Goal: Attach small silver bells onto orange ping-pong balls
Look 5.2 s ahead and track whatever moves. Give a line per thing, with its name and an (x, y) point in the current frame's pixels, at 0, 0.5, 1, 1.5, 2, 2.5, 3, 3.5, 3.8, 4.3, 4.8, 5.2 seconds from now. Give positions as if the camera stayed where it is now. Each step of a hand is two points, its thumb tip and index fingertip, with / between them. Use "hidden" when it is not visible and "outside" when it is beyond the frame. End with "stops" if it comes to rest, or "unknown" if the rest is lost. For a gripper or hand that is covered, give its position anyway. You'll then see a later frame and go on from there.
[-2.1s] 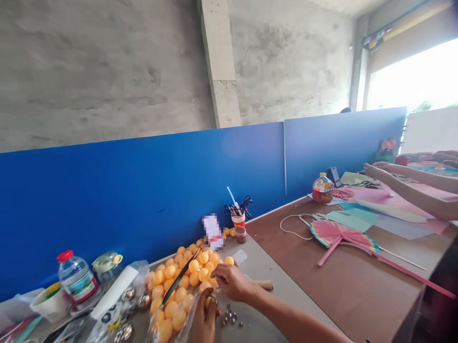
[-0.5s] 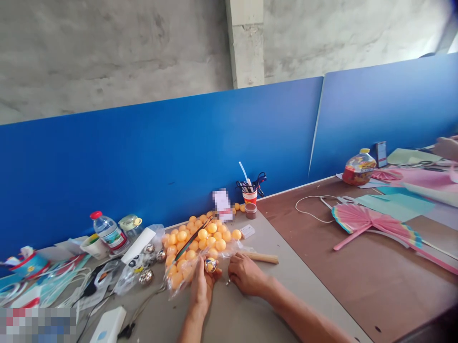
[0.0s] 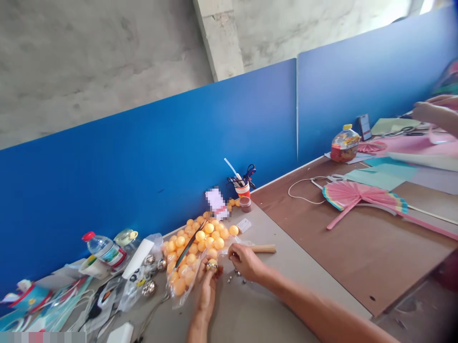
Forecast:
orange ping-pong ball covered with silver bells: (212, 266) (213, 263) (216, 261) (215, 260) (217, 262) (218, 263) (219, 264) (222, 265) (222, 266) (223, 267) (226, 269) (220, 265)
small silver bell: (232, 256) (232, 249) (233, 250) (233, 249) (232, 244) (232, 246) (229, 252) (229, 261) (228, 266) (227, 267) (230, 270) hidden
left hand: (214, 263)/(211, 257) (217, 264)/(213, 254) (219, 263)/(214, 255) (218, 263)/(214, 256) (219, 265)/(216, 257) (220, 265)/(218, 257) (222, 266)/(222, 257) (226, 269)/(224, 258) (228, 270)/(226, 259) (229, 272)/(227, 259) (232, 275)/(230, 261) (225, 268)/(222, 260)
right hand: (236, 259)/(231, 260) (232, 252)/(233, 252) (229, 248)/(235, 250) (237, 252)/(239, 244) (233, 240)/(232, 242) (233, 245)/(232, 245) (230, 254)/(230, 252) (229, 265)/(230, 264) (229, 268)/(230, 268) (231, 269)/(232, 271) (235, 271)/(234, 269) (239, 260)/(236, 262)

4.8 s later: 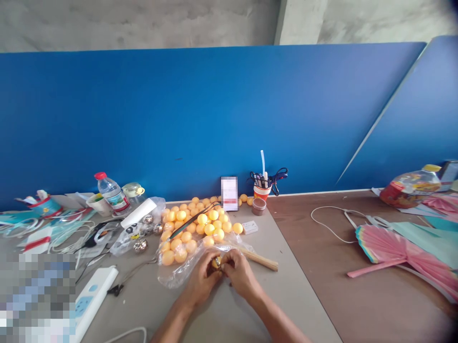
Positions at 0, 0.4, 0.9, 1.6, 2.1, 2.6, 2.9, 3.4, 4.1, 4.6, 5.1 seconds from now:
small silver bell: hidden hidden hidden (232, 258) (227, 255) (225, 263) stops
left hand: (222, 271)/(224, 256) (218, 262)/(216, 251) (216, 260)/(216, 250) (217, 262)/(217, 251) (220, 266)/(220, 253) (222, 270)/(223, 254) (223, 271)/(225, 255) (222, 270)/(224, 254) (223, 270)/(223, 254) (223, 269)/(224, 256) (224, 271)/(226, 257)
right hand: (226, 267)/(225, 266) (234, 260)/(231, 261) (233, 266)/(228, 268) (236, 262)/(233, 261) (226, 257)/(228, 256) (227, 266)/(227, 266) (227, 268)/(226, 267) (228, 260)/(227, 258) (225, 265)/(225, 266) (225, 265)/(226, 266) (226, 265)/(228, 263)

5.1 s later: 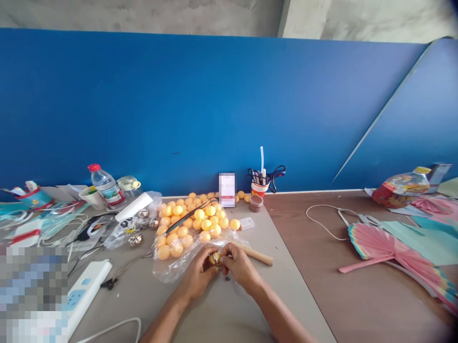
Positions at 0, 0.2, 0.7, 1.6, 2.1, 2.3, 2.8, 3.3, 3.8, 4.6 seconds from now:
small silver bell: hidden hidden hidden hidden (224, 248) (223, 248) (222, 254) (221, 258) stops
left hand: (219, 266)/(222, 252) (220, 265)/(221, 253) (213, 255)/(212, 244) (213, 256)/(212, 246) (217, 259)/(217, 247) (217, 261)/(218, 247) (218, 264)/(219, 249) (219, 266)/(220, 252) stops
right hand: (222, 260)/(224, 258) (221, 259)/(223, 258) (233, 257)/(226, 257) (232, 269)/(223, 270) (224, 251)/(226, 251) (225, 252)/(224, 252) (225, 258)/(224, 257) (223, 261)/(223, 261) stops

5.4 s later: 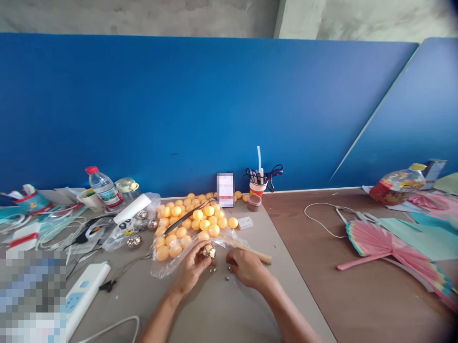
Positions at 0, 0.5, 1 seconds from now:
small silver bell: (229, 269) (228, 268) (224, 256)
right hand: (234, 268)/(228, 266) (233, 268)/(227, 271) (228, 258)/(226, 258)

